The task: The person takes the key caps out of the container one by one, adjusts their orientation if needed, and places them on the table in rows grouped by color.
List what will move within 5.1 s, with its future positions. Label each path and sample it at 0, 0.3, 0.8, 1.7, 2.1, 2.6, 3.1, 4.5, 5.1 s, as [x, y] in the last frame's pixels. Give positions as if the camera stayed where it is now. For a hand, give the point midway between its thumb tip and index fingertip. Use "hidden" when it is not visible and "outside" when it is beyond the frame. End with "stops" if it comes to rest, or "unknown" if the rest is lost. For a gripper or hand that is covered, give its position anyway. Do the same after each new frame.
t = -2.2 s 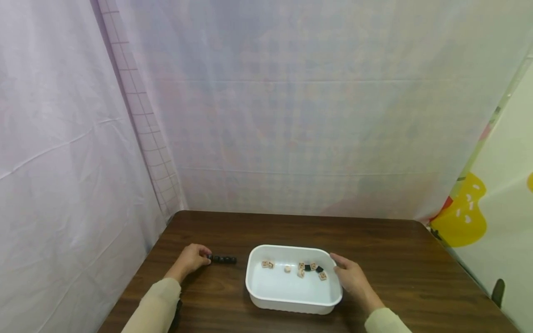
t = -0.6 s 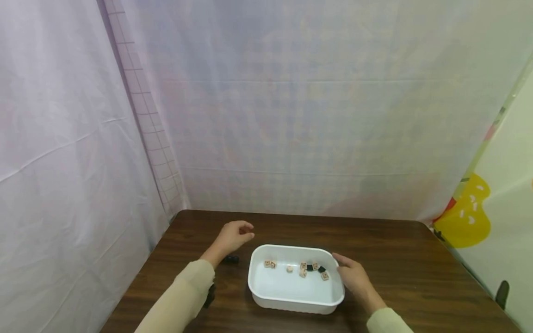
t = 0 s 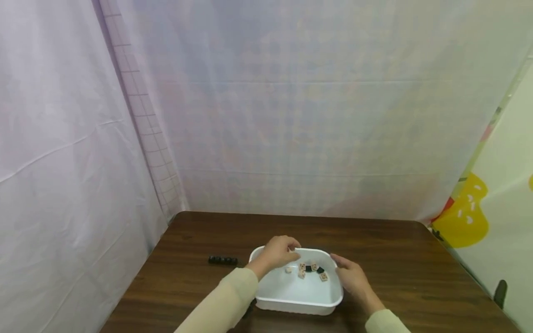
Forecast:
black key cap: [308, 268] [308, 268] [308, 268] [306, 269] [304, 262] [290, 249] [273, 238] [207, 243] [203, 256]
left hand: [306, 249] [312, 258] [314, 270] [309, 270] [313, 261] [299, 249] [283, 236] [218, 241] [213, 255]

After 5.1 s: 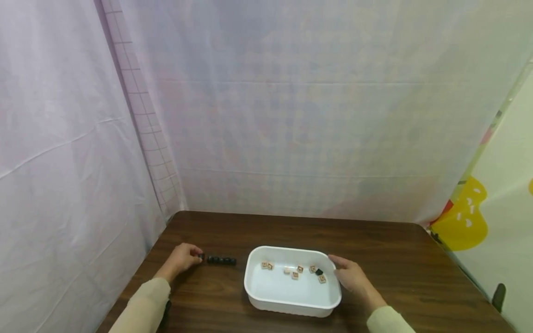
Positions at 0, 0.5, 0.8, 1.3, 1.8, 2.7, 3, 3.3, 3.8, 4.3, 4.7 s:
left hand: [211, 255] [213, 257] [214, 256] [214, 250] [240, 237] [317, 259] [324, 269] [321, 273] stops

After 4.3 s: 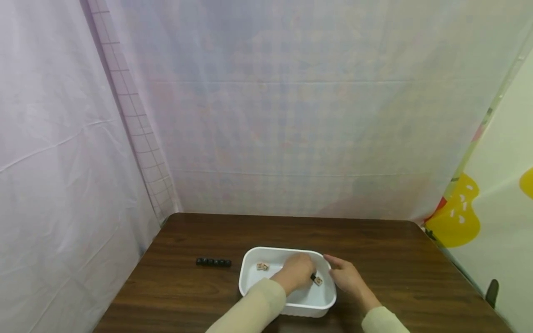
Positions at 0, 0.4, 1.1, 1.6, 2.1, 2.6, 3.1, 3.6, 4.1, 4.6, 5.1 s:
black key cap: [313, 277] [311, 276] [297, 261] [276, 245] [246, 235] [212, 239] [191, 253] [193, 260] stops
left hand: [315, 275] [313, 275] [307, 260] [286, 247] [257, 234] [222, 237] [202, 251] [202, 257] [205, 256] [210, 247] [236, 237]

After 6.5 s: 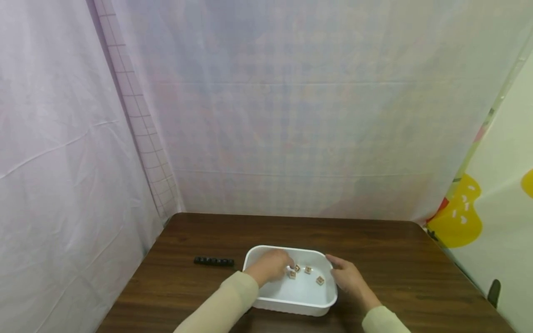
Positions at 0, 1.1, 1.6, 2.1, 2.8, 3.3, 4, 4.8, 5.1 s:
beige key cap: [286, 270] [267, 249] [232, 255] [226, 276] [227, 280] stops
left hand: [293, 268] [277, 248] [243, 253] [236, 274] [237, 279] [236, 271] [235, 278] [235, 280] [237, 273]

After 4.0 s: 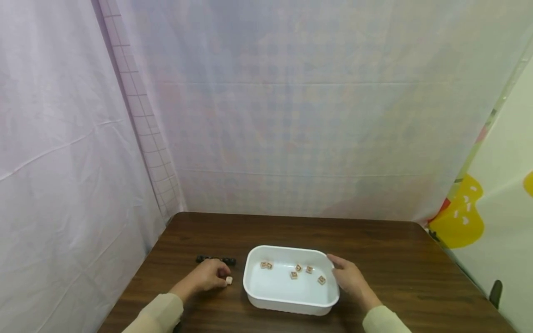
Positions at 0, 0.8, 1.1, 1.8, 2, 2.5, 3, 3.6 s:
beige key cap: [294, 275] [294, 275] [294, 275] [294, 275] [294, 275] [294, 275] [295, 273] [291, 262]
left hand: [237, 277] [237, 279] [239, 272] [267, 252] [274, 253] [299, 266] [303, 273] [298, 264]

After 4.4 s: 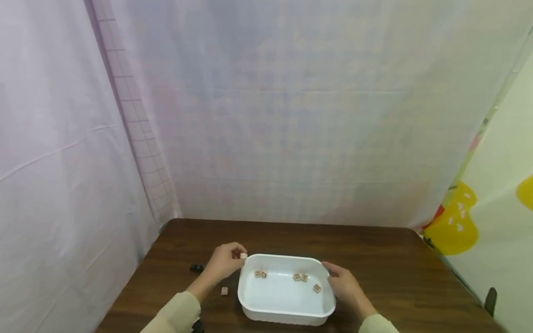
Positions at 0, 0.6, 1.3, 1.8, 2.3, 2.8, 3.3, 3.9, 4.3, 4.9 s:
beige key cap: [243, 255] [216, 272] [217, 289] stops
beige key cap: [263, 275] [263, 275] [263, 275] [263, 275] [263, 275] [263, 275] hidden hidden hidden [275, 273]
left hand: [254, 254] [227, 271] [226, 289] [227, 283] [248, 264] [270, 262] [274, 271] [275, 274] [274, 276] [281, 272]

